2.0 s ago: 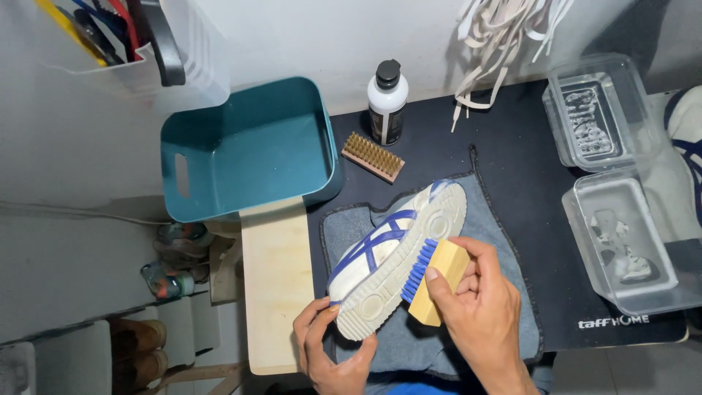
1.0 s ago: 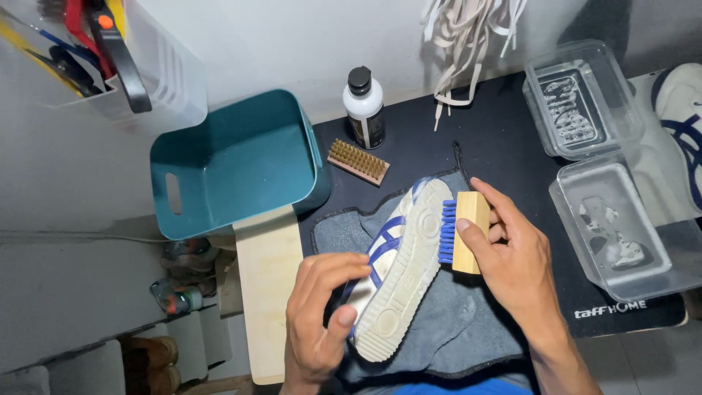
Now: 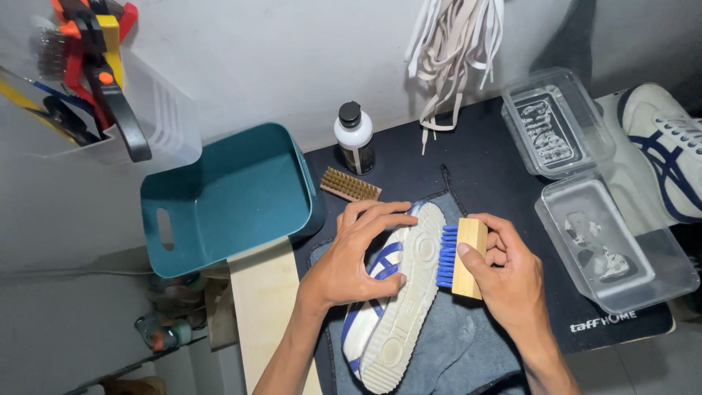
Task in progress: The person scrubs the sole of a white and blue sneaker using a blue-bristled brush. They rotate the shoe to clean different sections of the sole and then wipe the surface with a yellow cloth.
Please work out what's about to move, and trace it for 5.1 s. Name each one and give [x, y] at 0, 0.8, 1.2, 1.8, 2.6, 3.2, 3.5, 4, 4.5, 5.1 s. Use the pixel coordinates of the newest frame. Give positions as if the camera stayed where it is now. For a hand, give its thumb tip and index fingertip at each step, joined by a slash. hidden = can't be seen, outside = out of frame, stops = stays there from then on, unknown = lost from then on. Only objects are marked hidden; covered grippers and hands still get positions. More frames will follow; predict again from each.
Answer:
wooden brush with blue bristles: [464, 258] [466, 260] [464, 260] [458, 265] [455, 284] [460, 282] [462, 287] stops
left hand: [401, 278]/[416, 224] [379, 223]/[395, 201] [392, 229]/[397, 200] [404, 286]/[424, 258] [401, 272]/[409, 225] [345, 269]/[359, 252] [348, 281]/[333, 245] [346, 276]/[324, 288] [329, 263]/[344, 251] [396, 234]/[403, 207]
right hand: [461, 247]/[470, 221] [466, 252]/[471, 222] [465, 252]/[470, 223] [455, 255]/[468, 233] [453, 276]/[465, 249] [455, 277]/[462, 248] [457, 283]/[464, 251] [461, 286]/[467, 252] [460, 287]/[467, 253] [455, 287]/[463, 253]

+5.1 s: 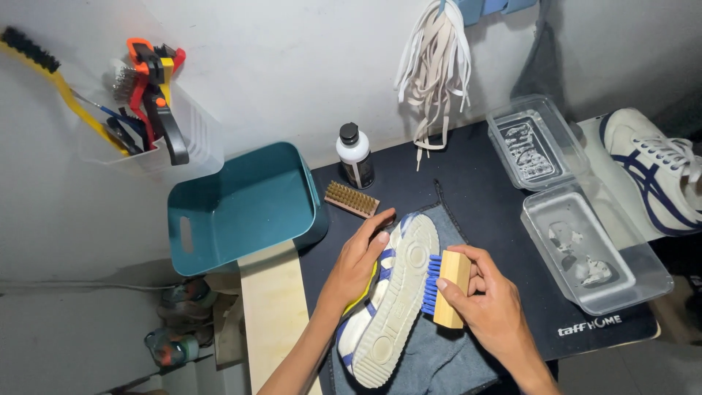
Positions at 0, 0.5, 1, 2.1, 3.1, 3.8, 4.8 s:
wooden brush with blue bristles: [446, 289] [447, 289] [447, 291] [442, 288] [446, 323] [423, 319] [431, 316]
grey and yellow cloth: [426, 318] [426, 316] [428, 315] [424, 319] [433, 310] stops
left hand: [385, 234]/[393, 213] [357, 280]/[368, 271] [370, 278]/[385, 251] [387, 285]/[387, 272] [374, 276]/[379, 278] [371, 274]/[371, 269] [348, 263]/[358, 287]
right hand: [441, 285]/[449, 255] [442, 284]/[449, 257] [445, 286]/[453, 256] [437, 283]/[444, 254] [446, 312]/[455, 293] [423, 310]/[430, 285] [431, 306]/[435, 284]

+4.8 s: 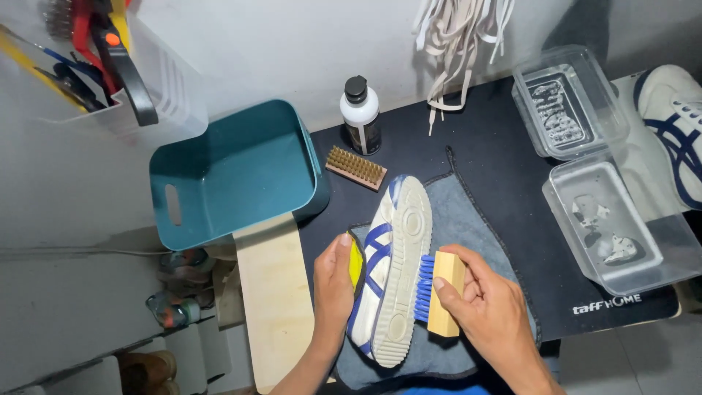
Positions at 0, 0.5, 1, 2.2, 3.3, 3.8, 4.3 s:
wooden brush with blue bristles: [440, 293] [430, 325] [442, 254] [448, 265] [440, 243] [441, 272] [431, 290]
left hand: [350, 237]/[362, 262] [379, 248]/[381, 243] stops
right hand: [441, 283]/[444, 259] [426, 313]/[432, 285] [442, 242]/[446, 222] [446, 253]/[447, 229] [439, 231]/[442, 212] [439, 261]/[439, 237] [430, 280]/[436, 255]

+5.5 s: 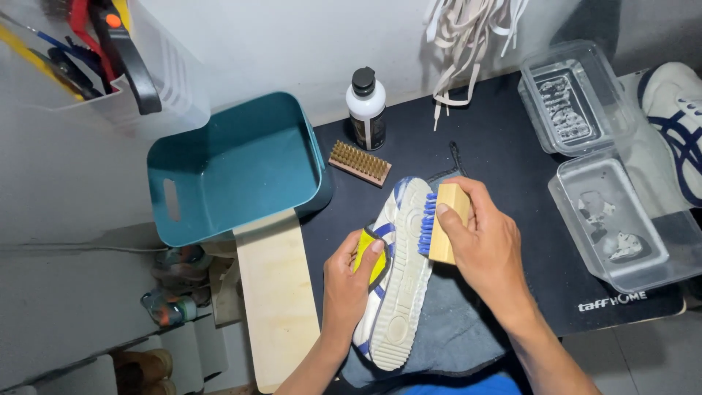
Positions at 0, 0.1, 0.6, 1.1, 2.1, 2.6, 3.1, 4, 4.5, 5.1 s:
wooden brush with blue bristles: [444, 224] [441, 238] [449, 270] [437, 293] [435, 322] [464, 231] [443, 297] [441, 314] [449, 249] [451, 263]
right hand: [446, 209]/[447, 191] [440, 224]/[443, 204] [453, 256]/[446, 232] [437, 281]/[443, 256] [436, 309]/[444, 283] [472, 219]/[466, 197] [440, 283]/[444, 259] [441, 299]/[443, 276] [452, 234]/[455, 216] [454, 247]/[454, 225]

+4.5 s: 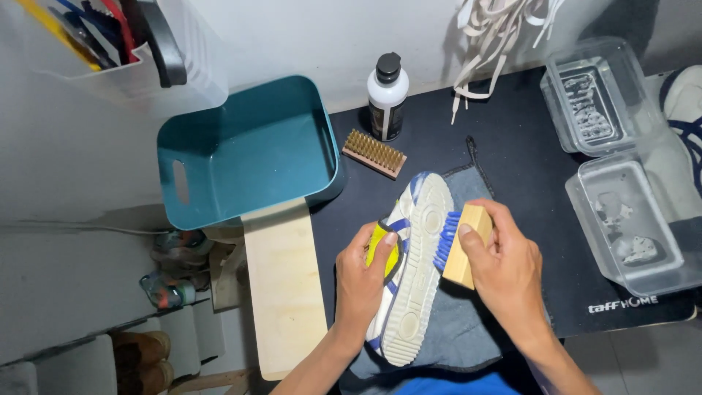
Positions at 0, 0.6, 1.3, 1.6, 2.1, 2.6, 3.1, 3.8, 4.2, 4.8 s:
wooden brush with blue bristles: [463, 245] [465, 259] [439, 321] [461, 227] [436, 281] [465, 250] [444, 251] [464, 219] [445, 273] [459, 221]
right hand: [468, 229]/[471, 211] [470, 243]/[469, 221] [439, 304]/[440, 278] [466, 210]/[465, 190] [437, 267]/[442, 241] [469, 232]/[465, 211] [445, 236]/[447, 215] [471, 203]/[464, 184] [446, 259]/[449, 235] [460, 204]/[460, 182]

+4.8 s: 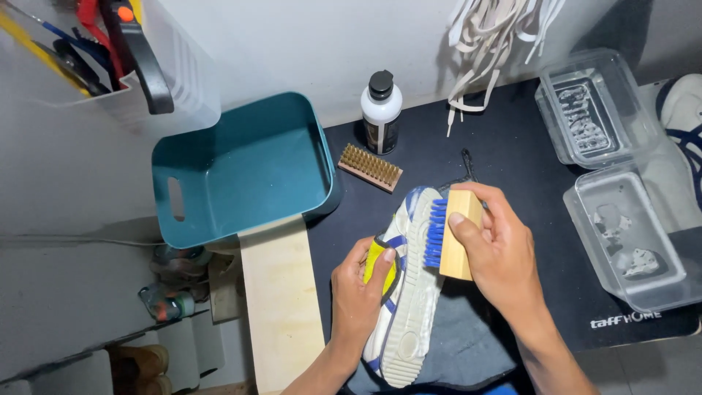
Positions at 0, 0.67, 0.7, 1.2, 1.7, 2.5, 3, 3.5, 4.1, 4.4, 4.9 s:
wooden brush with blue bristles: [454, 234] [434, 334] [436, 334] [445, 255] [461, 278] [439, 301] [436, 251] [438, 336] [433, 266] [471, 276] [453, 301]
right hand: [455, 217]/[454, 194] [429, 317]/[425, 288] [432, 316]/[426, 287] [445, 239]/[445, 219] [461, 261]/[455, 237] [437, 287]/[436, 259] [431, 236]/[431, 211] [433, 322]/[429, 291] [432, 252]/[434, 229] [478, 261]/[475, 226] [450, 287]/[454, 263]

